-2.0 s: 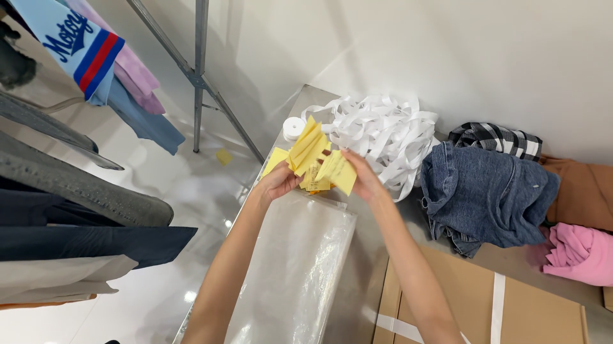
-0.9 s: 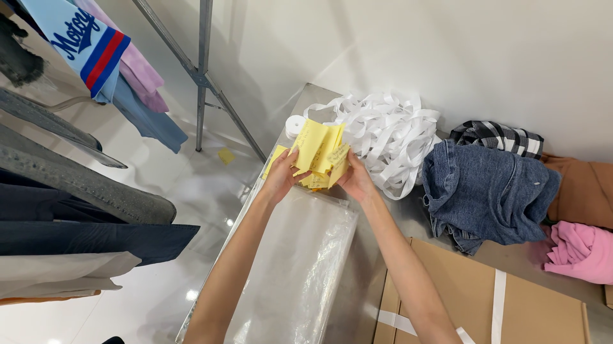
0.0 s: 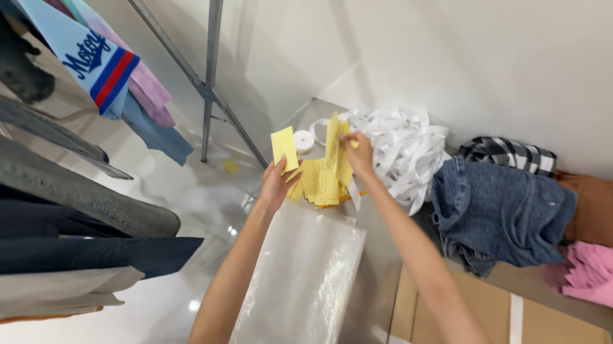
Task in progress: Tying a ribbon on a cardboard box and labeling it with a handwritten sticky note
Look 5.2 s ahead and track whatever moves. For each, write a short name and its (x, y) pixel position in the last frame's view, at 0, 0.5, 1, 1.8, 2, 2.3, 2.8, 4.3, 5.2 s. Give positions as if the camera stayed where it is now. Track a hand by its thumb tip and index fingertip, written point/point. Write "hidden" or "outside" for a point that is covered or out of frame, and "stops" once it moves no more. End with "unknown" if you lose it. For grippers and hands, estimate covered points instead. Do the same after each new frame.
bunch of folded yellow notes: (336, 145) (330, 125) (322, 125) (322, 115) (324, 123) stops
single yellow sticky note: (284, 149) (277, 140) (287, 148) (288, 146) (301, 154) (320, 176) (416, 289) outside outside
left hand: (285, 156)/(289, 156) (277, 146)/(281, 147) (286, 155)/(274, 145) (291, 155)/(283, 149) (299, 161)/(291, 150) (313, 186)/(308, 166) (390, 286)/(398, 282) outside outside
right hand: (343, 139)/(343, 138) (338, 120)/(345, 116) (320, 126)/(317, 125) (321, 124)/(306, 120) (305, 134)/(300, 122) (328, 171)/(335, 153) (424, 295)/(421, 271) outside outside

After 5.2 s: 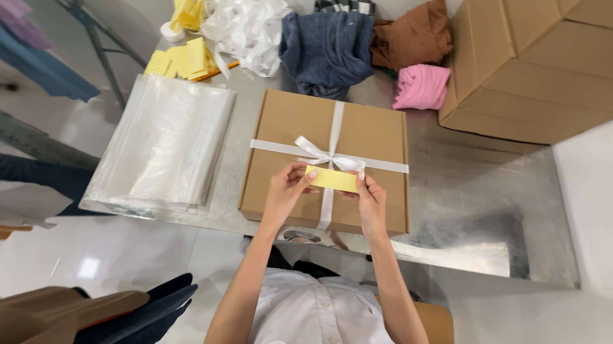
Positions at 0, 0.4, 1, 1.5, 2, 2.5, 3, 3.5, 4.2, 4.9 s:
single yellow sticky note: (333, 179) (285, 149) (273, 101) (313, 95) (313, 106) (313, 116) (276, 135) (267, 141) (276, 134) (279, 127)
orange pencil: (216, 72) (216, 72) (216, 72) (230, 71) (239, 66) (211, 57) (245, 128) (240, 126) (291, 134) (292, 131)
left hand: (315, 173)/(313, 167) (255, 144)/(265, 146) (208, 75)/(209, 76) (218, 76)/(218, 74) (226, 71)/(228, 70) (209, 73)/(211, 75) (251, 129)/(253, 137) (245, 128)/(251, 135) (262, 132)/(264, 133) (273, 145)/(274, 132)
right hand: (360, 173)/(348, 171) (309, 141)/(297, 147) (290, 101)/(285, 104) (304, 112)/(304, 112) (310, 122)/(310, 124) (314, 134)/(312, 137) (295, 140)/(288, 150) (284, 139)/(290, 140) (280, 133)/(283, 129) (284, 131)/(287, 126)

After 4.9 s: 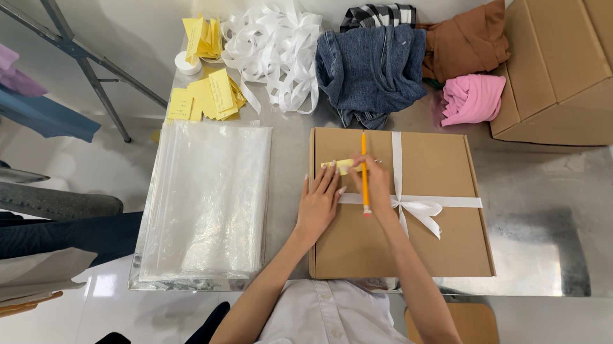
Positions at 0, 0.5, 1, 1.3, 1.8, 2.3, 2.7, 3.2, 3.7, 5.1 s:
orange pencil: (365, 173) (376, 151) (371, 166) (372, 151) (368, 152) (372, 154) (369, 156) (371, 155) (371, 154) (377, 153)
left hand: (342, 189)/(339, 172) (341, 188)/(337, 172) (329, 183)/(329, 170) (328, 184)/(330, 169) (328, 185)/(329, 170) stops
right hand: (349, 170)/(355, 166) (347, 136)/(338, 152) (320, 152)/(329, 154) (329, 150)/(336, 161) (326, 155)/(335, 165) (331, 153)/(338, 163) (329, 154)/(337, 164) (332, 154)/(339, 164) stops

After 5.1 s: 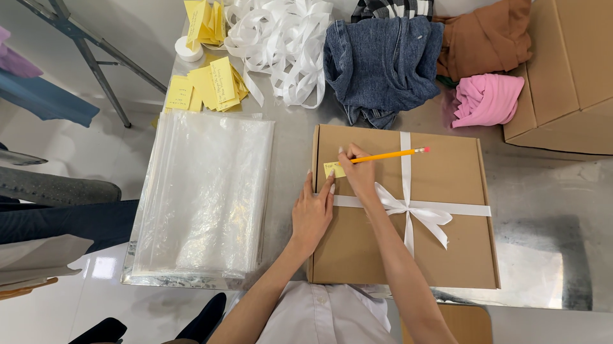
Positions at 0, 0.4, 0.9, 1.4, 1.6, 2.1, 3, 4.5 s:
orange pencil: (385, 156) (383, 159) (385, 159) (387, 158) (385, 162) (387, 161) (389, 159) (401, 158)
right hand: (341, 152)/(349, 163) (341, 155)/(348, 165) (344, 155)/(351, 165) (346, 155)/(353, 165) (346, 156)/(354, 166) (349, 157)/(355, 167) (352, 156)/(357, 166) (356, 151)/(362, 163)

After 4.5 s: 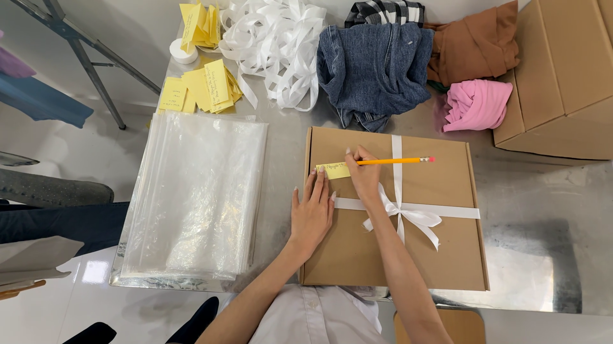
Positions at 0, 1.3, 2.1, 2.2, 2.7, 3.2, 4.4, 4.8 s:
orange pencil: (392, 161) (397, 158) (403, 156) (402, 159) (405, 159) (403, 159) stops
right hand: (348, 155)/(354, 166) (353, 154)/(359, 165) (360, 154)/(365, 165) (360, 154)/(364, 165) (361, 156)/(366, 166) (362, 157)/(366, 166) (367, 159)/(370, 168) (368, 159)/(371, 169)

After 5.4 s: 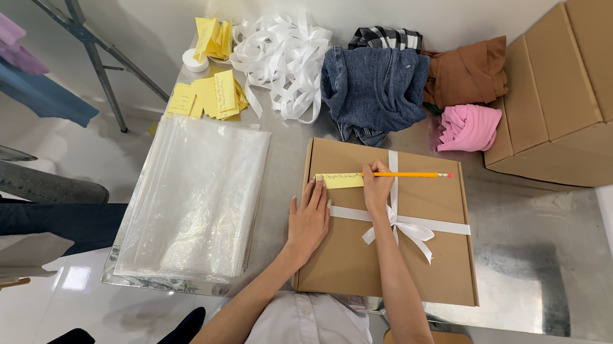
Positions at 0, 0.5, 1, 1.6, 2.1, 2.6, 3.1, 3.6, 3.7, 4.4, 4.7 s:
orange pencil: (408, 175) (404, 173) (412, 183) (371, 173) (366, 173) (367, 175) (372, 173) (370, 173) (370, 173) (378, 185) (379, 177)
right hand: (367, 167)/(369, 176) (366, 169)/(368, 178) (368, 159)/(372, 171) (329, 172)/(337, 181) (324, 173)/(333, 182) (328, 171)/(335, 181) (331, 173)/(337, 181) (332, 174)/(338, 182) (331, 174)/(337, 182) (329, 164)/(339, 170) (335, 162)/(341, 175)

